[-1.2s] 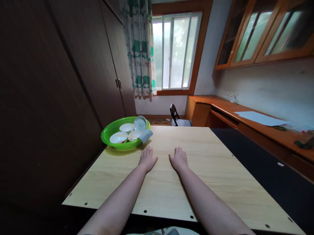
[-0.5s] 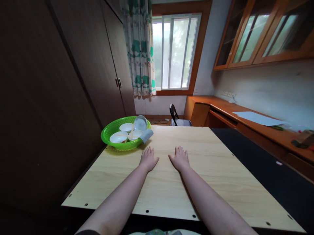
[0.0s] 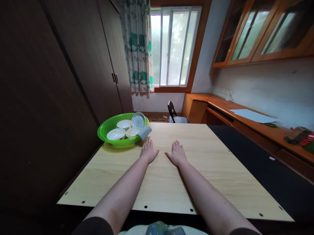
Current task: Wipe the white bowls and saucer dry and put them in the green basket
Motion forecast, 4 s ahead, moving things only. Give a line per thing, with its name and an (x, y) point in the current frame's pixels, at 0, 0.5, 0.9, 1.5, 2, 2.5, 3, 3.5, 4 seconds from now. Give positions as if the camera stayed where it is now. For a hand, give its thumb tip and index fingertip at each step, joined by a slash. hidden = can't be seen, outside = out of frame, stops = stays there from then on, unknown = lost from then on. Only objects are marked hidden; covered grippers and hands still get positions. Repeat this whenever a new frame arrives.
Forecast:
gray-blue cloth: (145, 132) (145, 132) (145, 132) (145, 132) (146, 134) (155, 146) (165, 150) (168, 155) (168, 155)
left hand: (158, 149)/(151, 140) (159, 149)/(151, 141) (159, 149)/(151, 141) (152, 143)/(147, 138) (147, 138)/(148, 139) (160, 155)/(160, 146) (164, 163)/(165, 158) (165, 161)/(168, 154) (162, 153)/(161, 156)

